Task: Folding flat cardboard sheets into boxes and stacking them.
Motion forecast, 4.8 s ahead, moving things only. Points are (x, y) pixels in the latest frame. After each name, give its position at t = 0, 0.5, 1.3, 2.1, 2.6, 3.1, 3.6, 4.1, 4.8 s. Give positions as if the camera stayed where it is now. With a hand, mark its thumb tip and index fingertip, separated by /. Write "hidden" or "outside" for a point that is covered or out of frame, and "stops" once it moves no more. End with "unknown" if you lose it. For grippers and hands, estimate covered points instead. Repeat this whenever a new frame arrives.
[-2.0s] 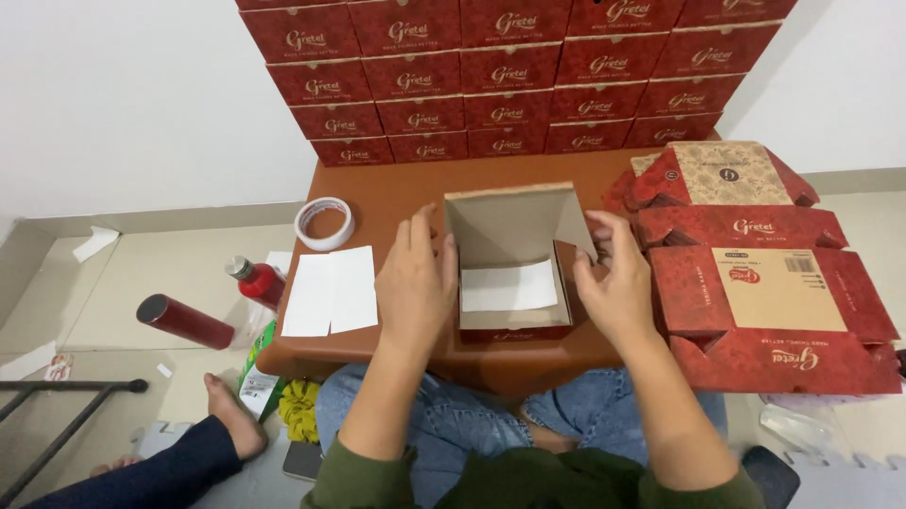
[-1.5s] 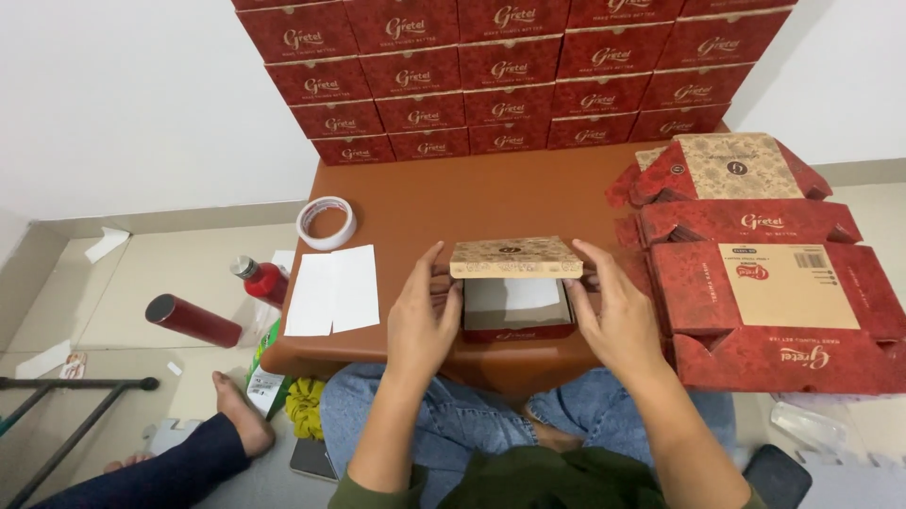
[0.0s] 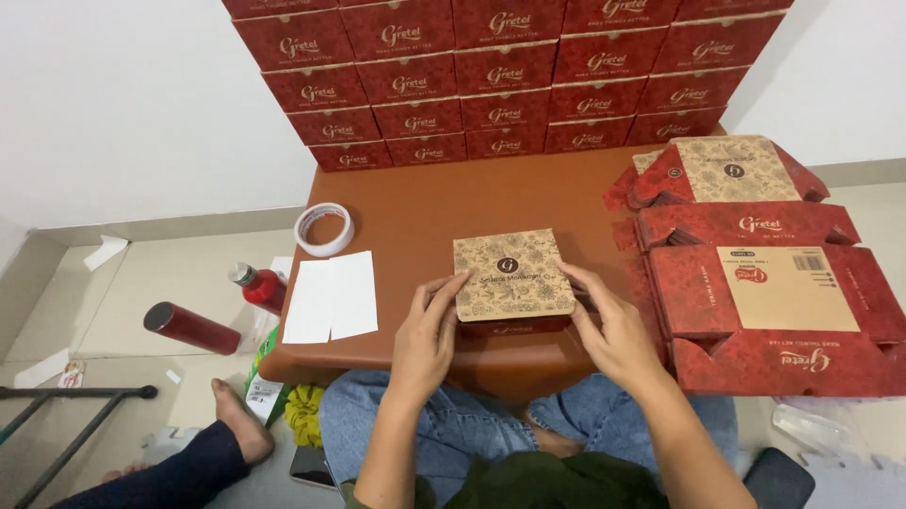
left hand: (452, 308)/(470, 270) (449, 306)/(464, 265) (437, 275)/(453, 240) (435, 282)/(453, 247) (446, 299)/(459, 254) (450, 300)/(462, 254) (454, 298)/(465, 254) stops
right hand: (576, 307)/(559, 266) (566, 308)/(557, 257) (559, 276)/(546, 247) (564, 314)/(546, 264) (584, 279)/(554, 245) (591, 269)/(566, 235) (582, 296)/(563, 238) (578, 274)/(570, 235) (591, 284)/(574, 244)

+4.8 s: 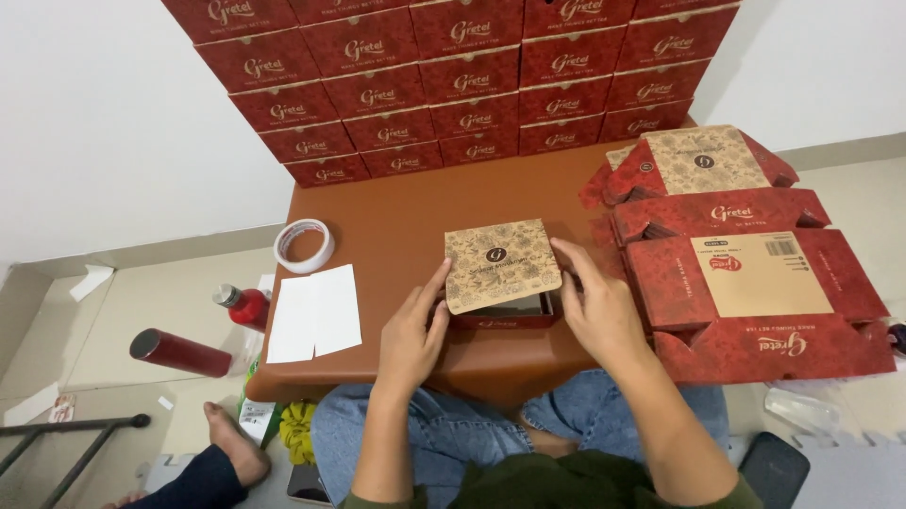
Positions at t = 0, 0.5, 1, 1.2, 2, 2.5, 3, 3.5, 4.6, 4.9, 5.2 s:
assembled red box with tan patterned lid: (501, 274) (490, 275) (492, 276) (492, 277) (506, 300) (504, 303) (506, 304) (506, 299) outside outside outside
left hand: (442, 306)/(449, 259) (428, 296)/(441, 247) (431, 298)/(444, 247) (433, 297)/(444, 245) (454, 359)/(451, 316) (466, 353)/(455, 342) (464, 356)/(462, 348) (470, 358)/(446, 326) outside outside outside
right hand: (569, 283)/(550, 245) (561, 272)/(541, 242) (566, 278)/(549, 251) (564, 280)/(549, 255) (576, 343)/(561, 305) (571, 342)/(564, 319) (578, 350)/(565, 329) (565, 353)/(560, 322) outside outside outside

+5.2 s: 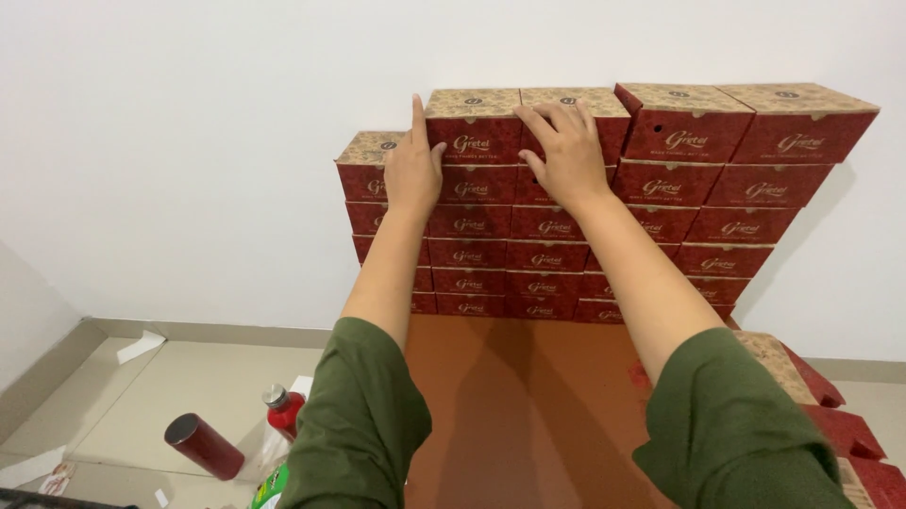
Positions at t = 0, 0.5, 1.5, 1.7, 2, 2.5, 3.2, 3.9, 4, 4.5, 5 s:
assembled red box with tan patterned lid: (474, 126) (464, 152) stops
flat red and tan cardboard box sheet: (828, 436) (828, 436) (828, 436) (828, 436) (851, 466) (846, 461) (878, 426) (581, 427) (561, 428) (547, 401) (540, 394)
left hand: (441, 144)/(412, 97) (530, 418)/(520, 371) (699, 495)/(680, 430) outside/(698, 443) outside/(706, 451) outside/(700, 444) outside/(679, 427) outside/(530, 502) outside/(510, 500) (504, 480)/(505, 437) outside/(504, 443)
right hand: (524, 157)/(517, 111) (578, 428)/(579, 356) outside outside outside outside outside outside/(657, 478) outside/(667, 475) outside/(532, 461) (579, 497)/(605, 443)

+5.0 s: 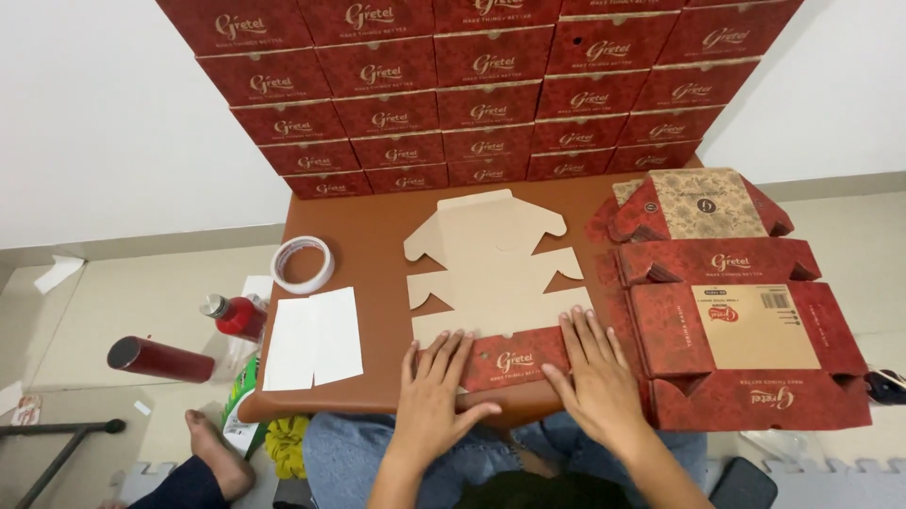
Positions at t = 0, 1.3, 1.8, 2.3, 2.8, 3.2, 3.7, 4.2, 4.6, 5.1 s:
flat red and tan cardboard box sheet: (497, 294) (501, 325) (494, 336) (497, 330) (496, 332) (496, 333) (503, 328) (480, 331) (480, 334) (466, 319)
left hand: (500, 405)/(466, 333) (427, 345)/(405, 317) (425, 290)/(418, 272) (515, 334)/(490, 289) (517, 340)/(506, 300) (545, 372)/(532, 352) (438, 371)/(441, 346) (442, 363)/(423, 322) (442, 360)/(424, 327) (441, 365)/(429, 336)
right hand: (544, 370)/(568, 316) (444, 362)/(445, 318) (530, 370)/(537, 331) (517, 390)/(555, 331) (520, 301)/(534, 270) (574, 357)/(561, 337) (596, 331)/(609, 301) (485, 349)/(498, 298) (468, 293)/(496, 247) (528, 338)/(530, 317)

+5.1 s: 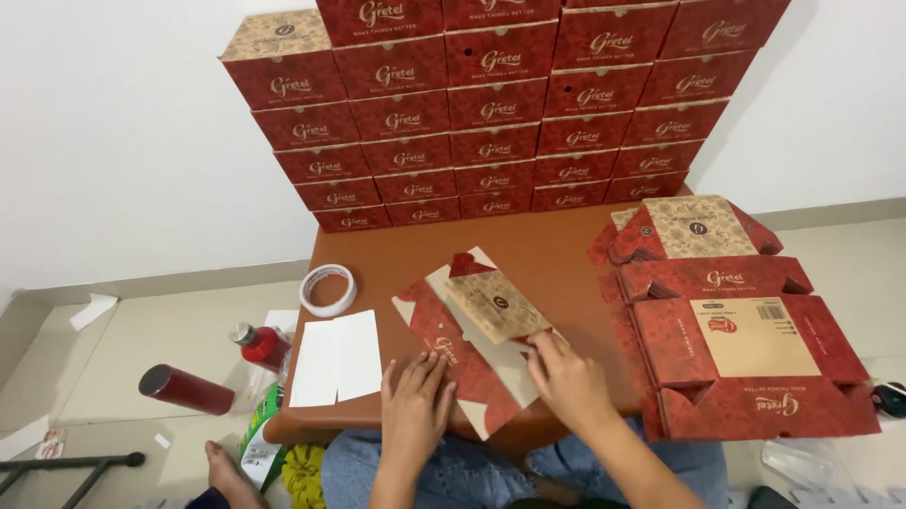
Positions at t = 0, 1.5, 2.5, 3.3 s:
flat red and tan cardboard box sheet: (477, 339) (507, 316) (497, 313) (492, 314)
left hand: (454, 386)/(442, 358) (519, 432)/(500, 398) (548, 395)/(526, 346) (549, 393)/(527, 347)
right hand: (536, 357)/(537, 337) (558, 426)/(544, 394) (546, 355)/(542, 323) (528, 295)/(524, 278)

